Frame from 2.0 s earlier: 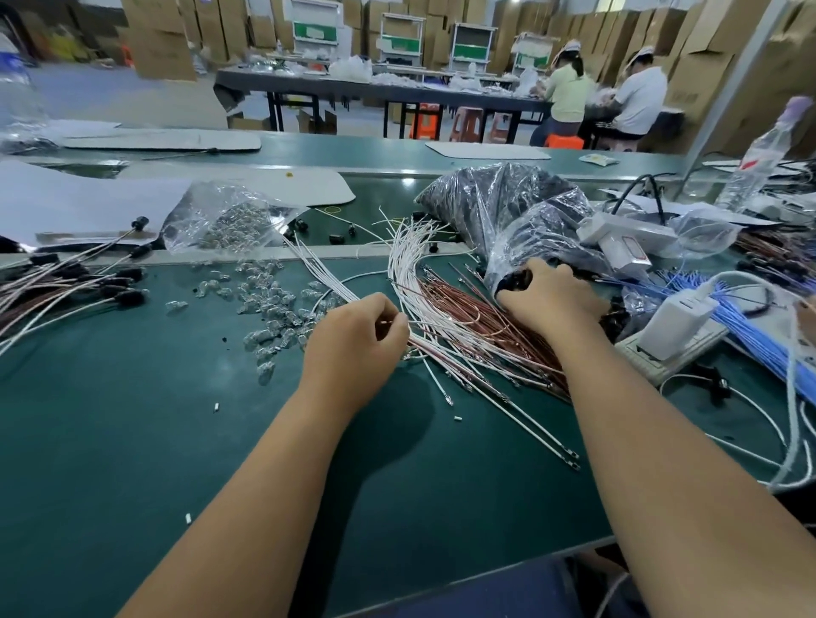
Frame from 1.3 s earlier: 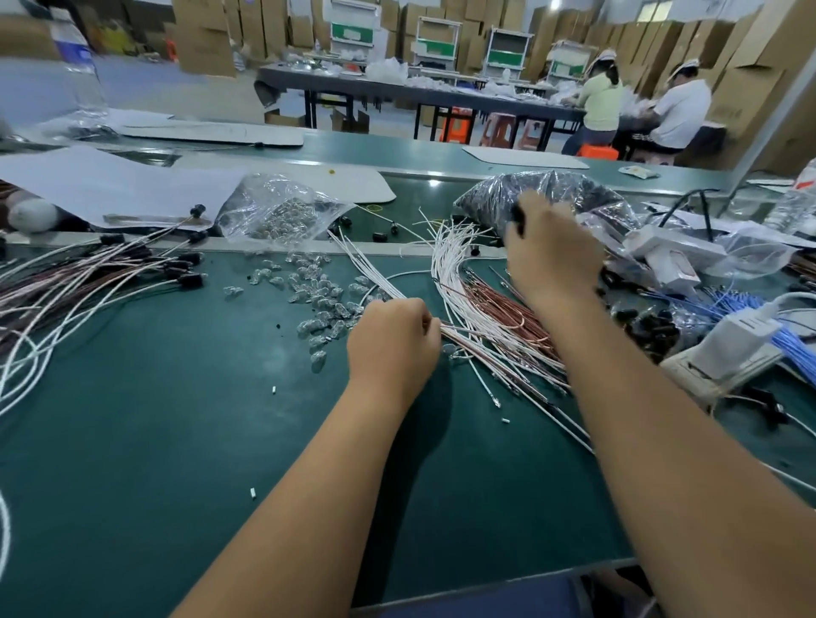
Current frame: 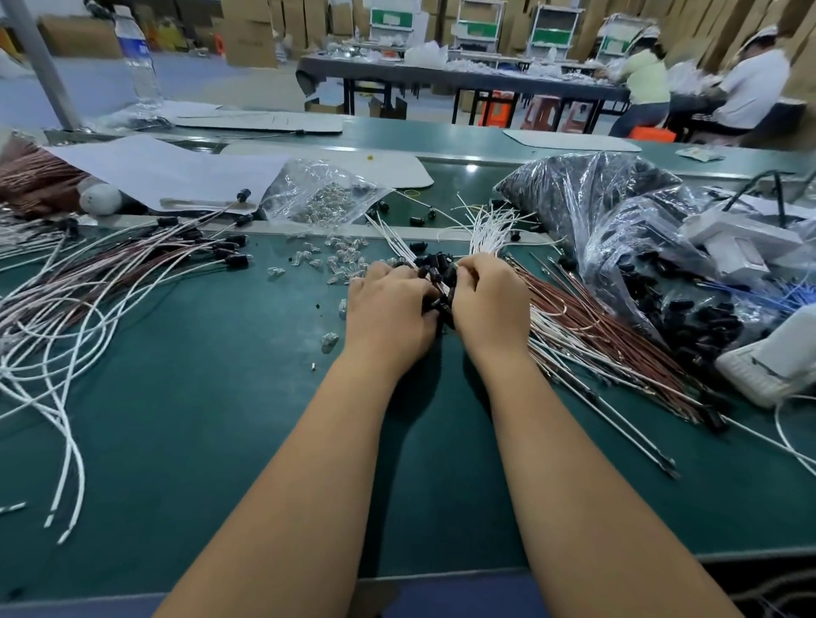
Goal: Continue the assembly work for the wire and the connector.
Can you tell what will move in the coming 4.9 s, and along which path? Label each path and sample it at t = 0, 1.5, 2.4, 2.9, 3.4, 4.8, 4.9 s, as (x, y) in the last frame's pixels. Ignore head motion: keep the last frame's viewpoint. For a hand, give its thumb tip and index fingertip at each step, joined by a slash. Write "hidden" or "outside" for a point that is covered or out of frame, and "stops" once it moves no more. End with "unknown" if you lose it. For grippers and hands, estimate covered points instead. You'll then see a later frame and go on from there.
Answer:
handful of black connectors: (437, 274) (417, 286) stops
black connector sleeve: hidden (388, 273) (409, 265) (405, 264) (391, 270) stops
white wire: (618, 370) (571, 351) (369, 266) (242, 287) (257, 308) (238, 327) (238, 326)
left hand: (440, 304)/(435, 290) (379, 284)/(382, 265) (318, 248)/(326, 218) (329, 258)/(341, 236) (373, 273)/(380, 267) (381, 270)/(382, 274) (383, 268)/(381, 274)
right hand: (469, 265)/(460, 264) (414, 276)/(395, 257) (419, 268)/(411, 260) (417, 267)/(409, 263) (400, 275)/(391, 270) (408, 271)/(404, 267) (409, 268)/(401, 265)

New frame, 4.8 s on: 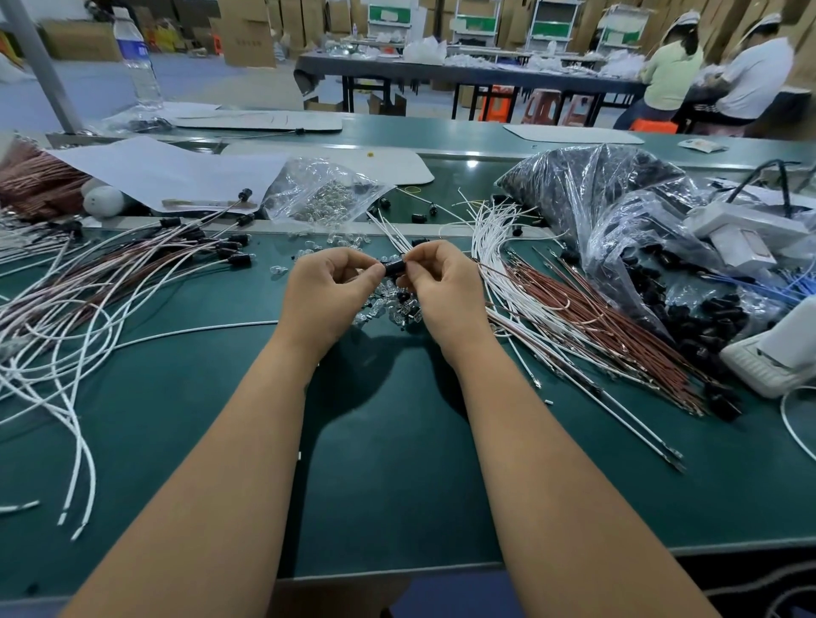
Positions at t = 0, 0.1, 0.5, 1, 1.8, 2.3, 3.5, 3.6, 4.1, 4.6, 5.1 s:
black connector sleeve: (394, 269) (393, 267) (390, 269) (387, 271) (375, 253) (360, 236) (384, 259) (388, 260) (394, 262) (424, 250) (385, 262)
white wire: (242, 325) (242, 324) (241, 326) (247, 320) (240, 322) (237, 315) (242, 322) (241, 322) (243, 322) (206, 301) (240, 300)
brown wire: hidden hidden hidden hidden (508, 258) (486, 238) (509, 242) (506, 237) (465, 235) (377, 256) (348, 273)
left hand: (384, 267)/(385, 271) (385, 265)/(384, 271) (384, 267)/(389, 265) (376, 266)/(376, 275) (358, 253)/(364, 253) (345, 241)/(345, 239) (372, 259)/(375, 258) (375, 259)/(378, 258) (382, 263)/(385, 259) (310, 257)/(319, 256) (374, 266)/(376, 257)
right hand: (410, 267)/(406, 263) (411, 264)/(404, 262) (399, 259)/(394, 264) (511, 290)/(507, 267) (438, 238)/(433, 235) (497, 243)/(492, 234) (465, 234)/(462, 239) (455, 235)/(452, 237) (409, 247)/(409, 255) (431, 247)/(433, 249) (391, 260)/(393, 255)

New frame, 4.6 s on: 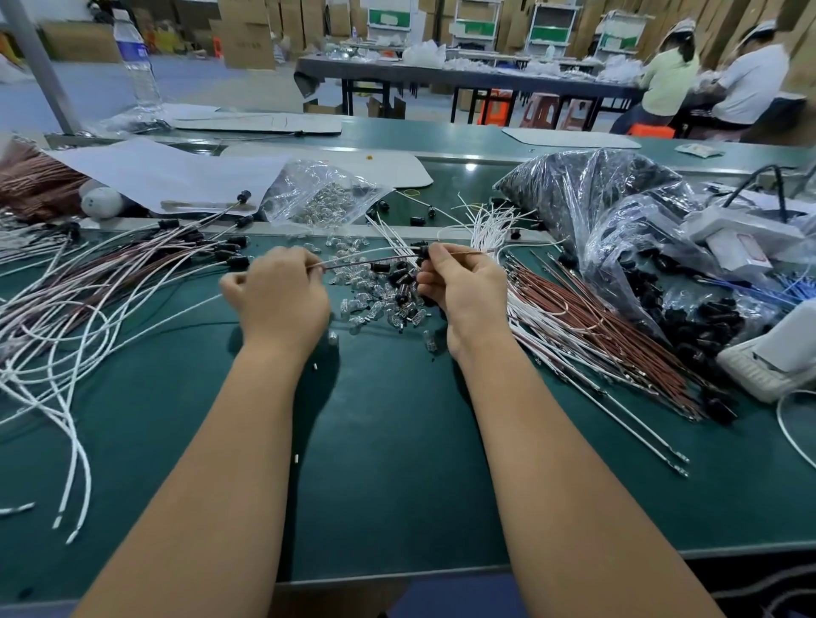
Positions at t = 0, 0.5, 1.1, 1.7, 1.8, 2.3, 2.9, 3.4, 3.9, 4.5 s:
black connector sleeve: (423, 254) (384, 265) (385, 262) (385, 265) (385, 266) (391, 266) (393, 265) (390, 265) (387, 260) (342, 246)
white wire: (204, 303) (239, 303) (236, 309) (235, 308) (235, 308) (236, 313) (235, 313) (234, 313) (234, 316) (211, 307)
brown wire: (376, 259) (347, 276) (274, 317) (273, 320) (273, 320) (277, 327) (275, 330) (274, 333) (273, 334) (250, 337)
left hand: (309, 260)/(318, 259) (373, 269)/(375, 260) (373, 271)/(373, 270) (373, 275)/(373, 274) (374, 277)/(374, 276) (380, 280)/(386, 281) (380, 278)/(384, 274) (374, 276)/(380, 280) (374, 269)/(374, 272) (331, 257)/(337, 258)
right hand: (430, 250)/(432, 252) (390, 264)/(392, 258) (411, 263)/(405, 259) (406, 261)/(403, 264) (407, 262)/(405, 263) (406, 262)/(404, 258) (412, 262)/(409, 258) (411, 265)/(405, 264) (389, 270)/(392, 267) (379, 295)/(369, 283)

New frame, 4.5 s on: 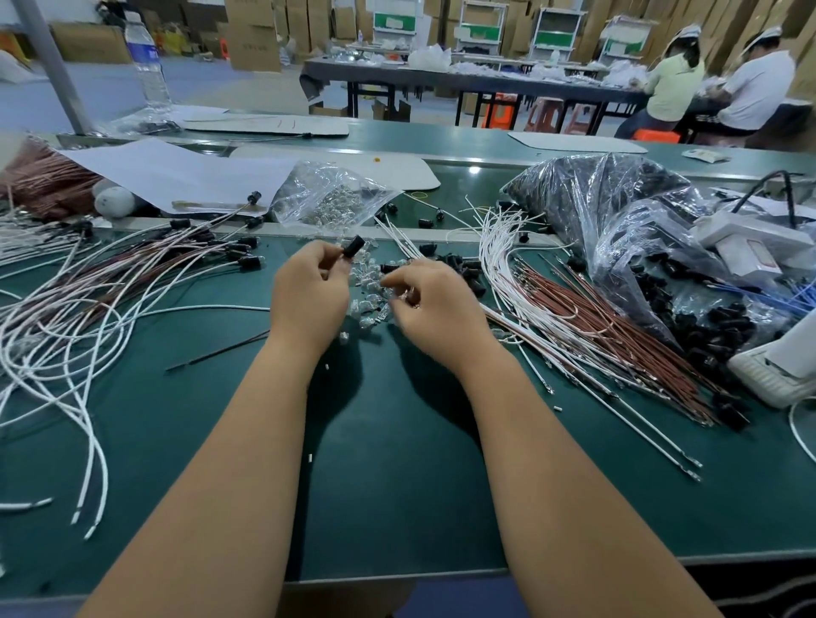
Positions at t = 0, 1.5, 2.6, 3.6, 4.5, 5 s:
black connector sleeve: (353, 247) (399, 275) (395, 286) (390, 282) (372, 258) (390, 273)
white wire: (223, 306) (242, 312) (239, 312) (239, 309) (230, 312) (243, 310)
brown wire: (261, 336) (281, 328) (271, 332) (267, 329) (248, 341) (264, 339)
left hand: (342, 258)/(348, 259) (386, 283)/(389, 286) (382, 287)/(385, 297) (380, 281)/(383, 286) (364, 268)/(374, 260) (376, 272)/(387, 278)
right hand: (389, 296)/(379, 284) (410, 266)/(410, 265) (407, 276)/(409, 287) (401, 275)/(403, 287) (411, 256)/(410, 261) (410, 265)/(408, 264)

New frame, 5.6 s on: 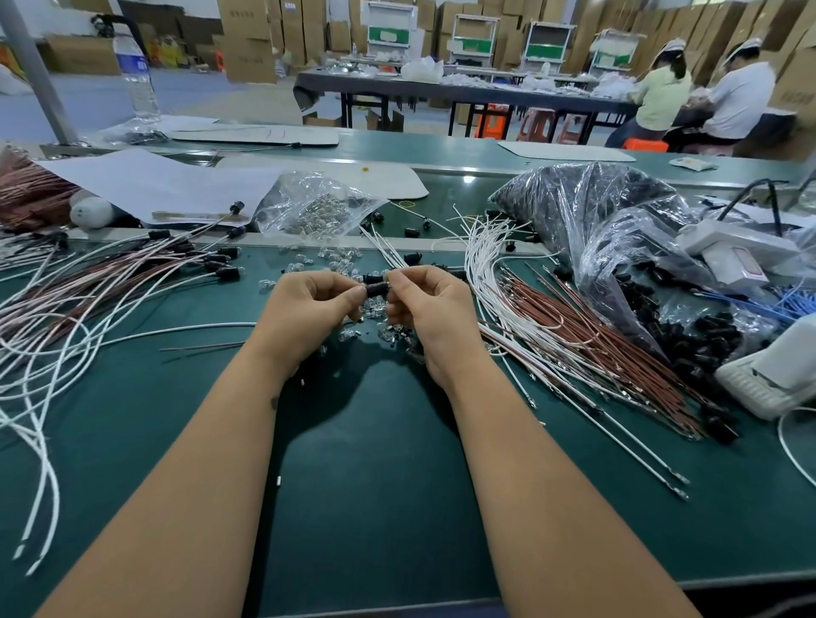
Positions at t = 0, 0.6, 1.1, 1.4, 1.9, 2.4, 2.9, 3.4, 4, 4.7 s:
black connector sleeve: (376, 289) (375, 294) (327, 251) (336, 260) (374, 277) (376, 280) (377, 289) (372, 294) (414, 262) (259, 240)
white wire: (217, 325) (215, 324) (192, 322) (196, 324) (211, 329) (213, 330) (213, 327) (215, 326) (196, 329) (119, 313)
brown wire: (242, 344) (241, 344) (222, 353) (228, 355) (241, 346) (242, 345) (245, 347) (244, 347) (335, 280) (200, 286)
clear plastic insert: hidden hidden hidden (338, 337) (397, 272) (391, 276) (389, 288) (382, 292) hidden hidden
left hand: (364, 288)/(368, 296) (364, 291)/(366, 303) (316, 262)/(327, 263) (318, 271)/(330, 265) (361, 282)/(367, 284) (365, 285)/(369, 287) (364, 294)/(367, 295) (360, 298)/(366, 304) (328, 282)/(328, 295) (347, 298)/(363, 271)
right hand: (391, 276)/(388, 280) (388, 286)/(390, 295) (423, 280)/(418, 263) (338, 338)/(335, 331) (407, 270)/(396, 263) (398, 276)/(389, 269) (390, 280)/(389, 284) (383, 287)/(389, 299) (425, 261)/(425, 256) (445, 299)/(442, 299)

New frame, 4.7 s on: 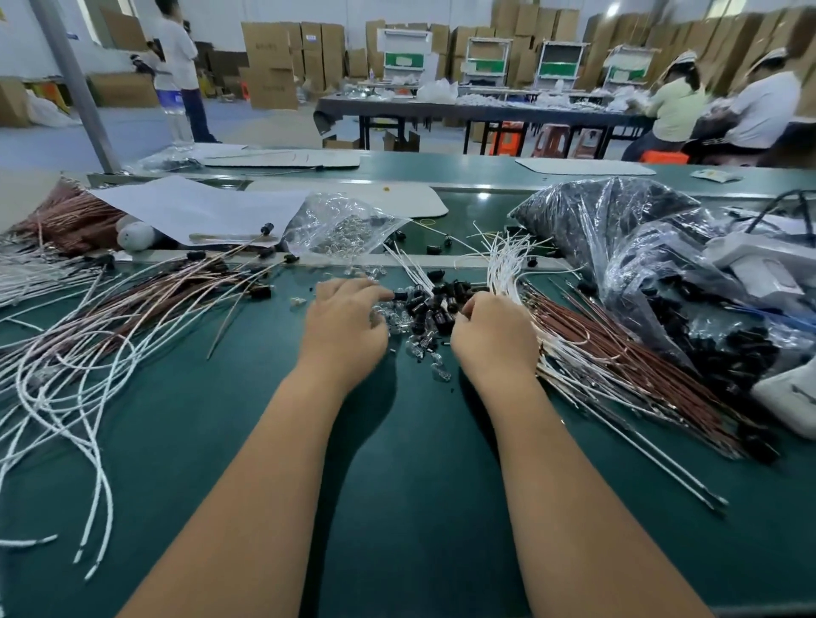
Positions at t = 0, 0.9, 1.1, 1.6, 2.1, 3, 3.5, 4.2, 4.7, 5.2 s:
black connector sleeve: hidden hidden hidden (381, 296) (411, 302) (381, 295) (390, 295) (406, 297) (407, 300) (462, 282)
white wire: hidden (553, 386) (550, 384) (573, 358) (625, 390) (633, 398) (633, 393) (610, 386) (600, 381) (395, 274)
left hand: (375, 313)/(390, 287) (408, 319)/(416, 308) (407, 317)/(415, 307) (373, 284)/(387, 280) (407, 294)/(401, 282) (388, 306)/(382, 288) (393, 306)/(393, 285) (401, 310)/(397, 270) (402, 313)/(386, 259) (313, 280)/(307, 256)
right hand: (471, 314)/(467, 313) (456, 334)/(449, 335) (468, 316)/(461, 317) (494, 277)/(484, 271) (438, 287)/(433, 293) (432, 293)/(423, 290) (432, 303)/(423, 303) (428, 297)/(419, 297) (422, 301)/(410, 292) (465, 281)/(466, 273)

